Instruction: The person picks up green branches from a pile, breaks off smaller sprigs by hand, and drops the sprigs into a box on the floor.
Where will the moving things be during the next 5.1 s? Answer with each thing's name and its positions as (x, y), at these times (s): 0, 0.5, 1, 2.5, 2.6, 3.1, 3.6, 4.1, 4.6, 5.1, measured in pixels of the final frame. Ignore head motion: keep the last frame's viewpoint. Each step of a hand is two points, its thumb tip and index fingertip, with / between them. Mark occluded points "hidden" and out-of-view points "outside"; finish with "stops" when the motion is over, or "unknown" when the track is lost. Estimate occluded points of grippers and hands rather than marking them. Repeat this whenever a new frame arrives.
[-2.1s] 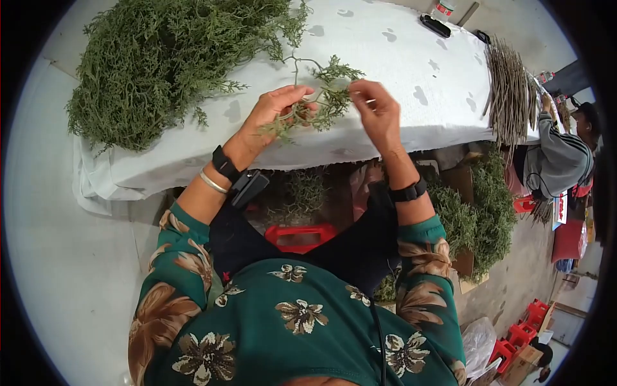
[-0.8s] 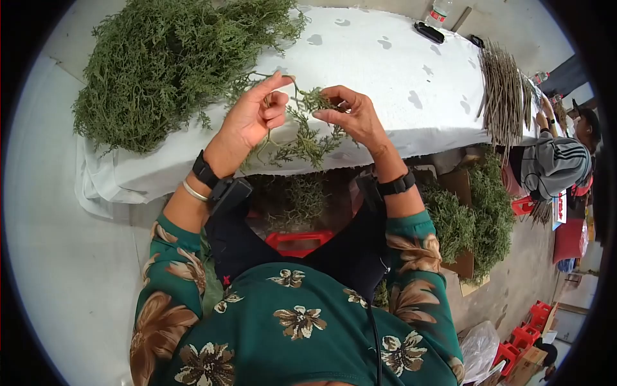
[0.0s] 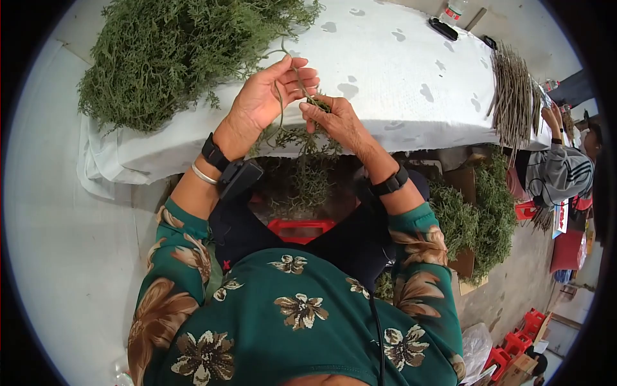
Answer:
green leafy branch: (289, 106) (270, 98) (279, 151) (319, 214) (276, 188) (274, 140) (250, 170) (302, 178) (225, 159) (262, 130)
bunch of green sprigs: hidden (417, 119) (322, 130) (423, 83) (438, 87) (350, 158) (314, 170) (332, 220) (385, 175) (272, 171)
left hand: (288, 55)/(306, 60) (266, 83)/(281, 87) (278, 130)/(289, 139) (294, 147)/(307, 159) (261, 131)/(278, 143) (249, 78)/(273, 79) (243, 91)/(270, 96) (265, 178)/(277, 194) (187, 93)/(205, 90) (219, 87)/(230, 83)
right hand: (302, 109)/(307, 117) (395, 121)/(399, 114) (317, 133)/(294, 106) (406, 75)/(405, 78) (421, 73)/(421, 75) (328, 158)/(314, 114) (290, 181)/(283, 165) (318, 237)/(309, 231) (356, 163)/(358, 153) (250, 188)/(248, 150)

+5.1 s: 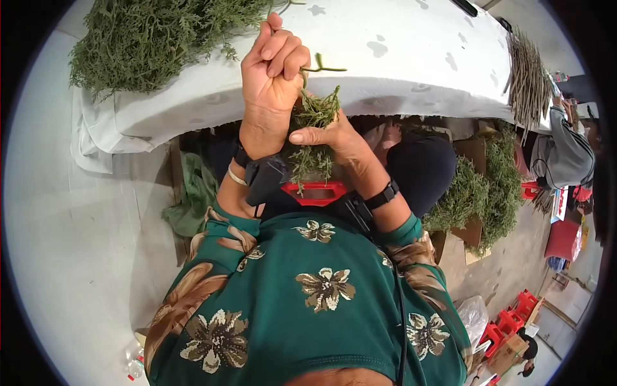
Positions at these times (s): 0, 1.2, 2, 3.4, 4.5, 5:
green leafy branch: (307, 75) (332, 126) (317, 145) hidden hidden hidden
green leafy branch: hidden hidden hidden hidden outside (455, 32)
bunch of green sprigs: (316, 121) (446, 257) hidden hidden hidden hidden
left hand: (256, 25)/(273, 20) (325, 127)/(326, 130) (319, 134)/(314, 132) outside (277, 26)/(286, 18) outside
right hand: (292, 138)/(285, 98) (443, 247)/(443, 253) (386, 249)/(390, 250) (360, 39)/(356, 30) (360, 17)/(367, 2) (496, 66)/(490, 63)

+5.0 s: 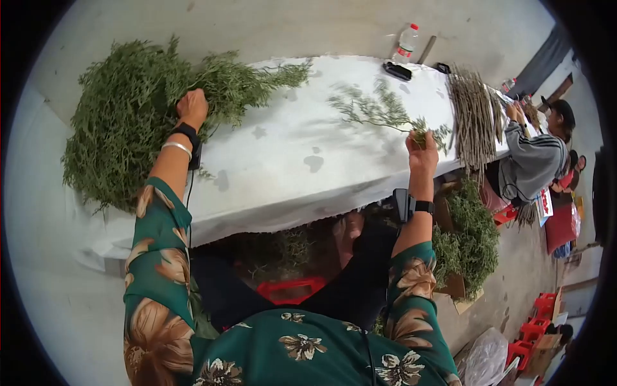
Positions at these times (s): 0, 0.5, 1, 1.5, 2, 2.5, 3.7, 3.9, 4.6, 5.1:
green leafy branch: (386, 114) (358, 119) (294, 163) (283, 163) (282, 160) (274, 166) (272, 179) (277, 171) (261, 160) (258, 170)
bunch of green sprigs: hidden hidden hidden hidden hidden hidden hidden hidden (363, 162) (290, 199)
left hand: (201, 100)/(198, 99) (261, 142)/(258, 127) (252, 150)/(264, 141) (229, 132)/(238, 123) (248, 141)/(248, 129) (270, 171)/(250, 154) (265, 171)/(271, 159) (280, 184)/(284, 179) (263, 164)/(269, 164) (275, 164)/(277, 159)
right hand: (430, 132)/(424, 131) (377, 136)/(369, 133) (305, 186)/(300, 175) (310, 187)/(306, 177) (313, 177)/(315, 167) (301, 182)/(304, 170) (287, 188)/(283, 179) (301, 173)/(302, 164) (339, 157)/(342, 145) (293, 193)/(288, 182)

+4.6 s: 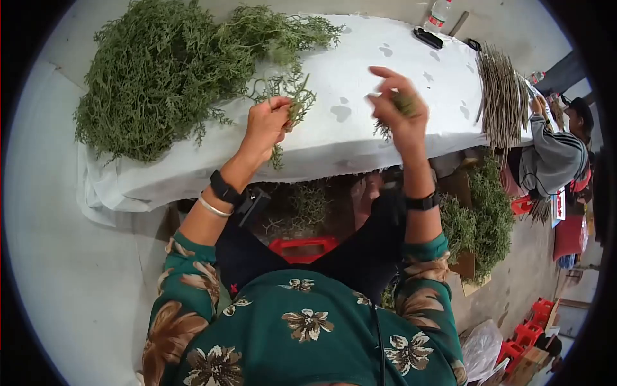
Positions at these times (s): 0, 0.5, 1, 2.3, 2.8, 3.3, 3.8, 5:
green leafy branch: (287, 101) (283, 110) (302, 108) (284, 125) (305, 120) (291, 126) (281, 173) (289, 204)
bunch of green sprigs: (397, 108) (317, 142) (366, 138) (407, 140) (346, 112) (342, 123) (415, 114) (493, 163)
left hand: (289, 106)/(296, 106) (302, 106)/(305, 102) (295, 80)/(305, 79) (252, 88)/(258, 96) (282, 99)/(298, 111) (306, 122)/(315, 131) (266, 138)/(269, 162) (277, 192)/(281, 201)
right hand: (372, 101)/(376, 88) (320, 136)/(316, 124) (341, 130)/(342, 117) (382, 138)/(383, 132) (325, 120)/(326, 96) (337, 122)/(339, 109) (398, 101)/(391, 88) (486, 144)/(486, 140)

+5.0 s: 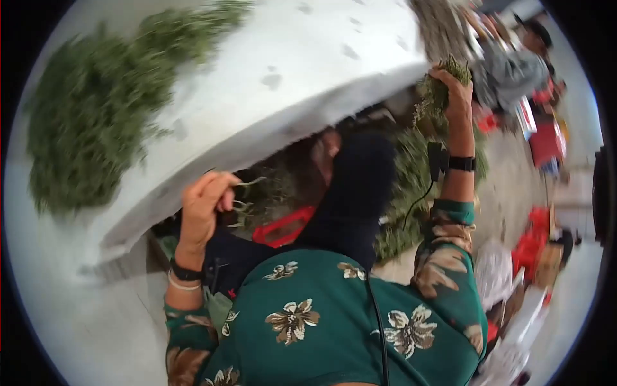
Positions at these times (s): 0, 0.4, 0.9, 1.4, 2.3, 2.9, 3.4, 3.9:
green leafy branch: (243, 191) (243, 192) (223, 195) hidden hidden hidden hidden hidden
green leafy branch: hidden hidden hidden hidden (258, 16) (303, 34) (340, 24) (369, 15)
bunch of green sprigs: (445, 85) (456, 232) hidden hidden hidden hidden hidden hidden
left hand: (227, 183)/(234, 191) (239, 187)/(241, 187) (218, 192)/(216, 194) (189, 187)/(183, 178) (229, 70)/(229, 40) (170, 48)/(184, 32) (136, 52)/(138, 51) (154, 41)/(158, 44)
right hand: (433, 67)/(432, 63) (458, 219)/(460, 223) (456, 165)/(459, 159) (197, 24)/(199, 9) (269, 22)/(277, 32) (329, 15)/(324, 21) (374, 20)/(370, 23) (419, 20)/(413, 17)

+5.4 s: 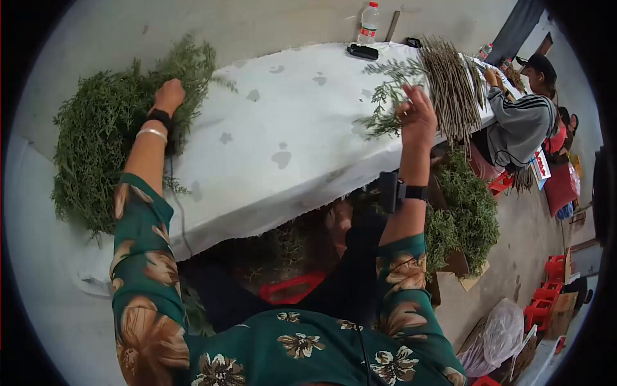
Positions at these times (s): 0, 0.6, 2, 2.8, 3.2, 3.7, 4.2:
green leafy branch: (393, 96) (275, 110) (255, 187) (254, 235) (226, 215) (230, 178) (213, 183)
bunch of green sprigs: hidden hidden hidden (264, 159) (300, 131) (281, 140) (253, 172)
left hand: (181, 89)/(181, 91) (246, 118)/(255, 122) (226, 184)/(236, 189) (226, 184)/(234, 190) (183, 172)/(194, 172) (187, 161)/(195, 155) (194, 148)/(200, 148)
right hand: (421, 93)/(416, 87) (251, 145)/(244, 124) (266, 138)/(268, 150) (260, 150)/(259, 151) (286, 123)/(285, 119) (255, 141)/(252, 135) (239, 190)/(233, 179)

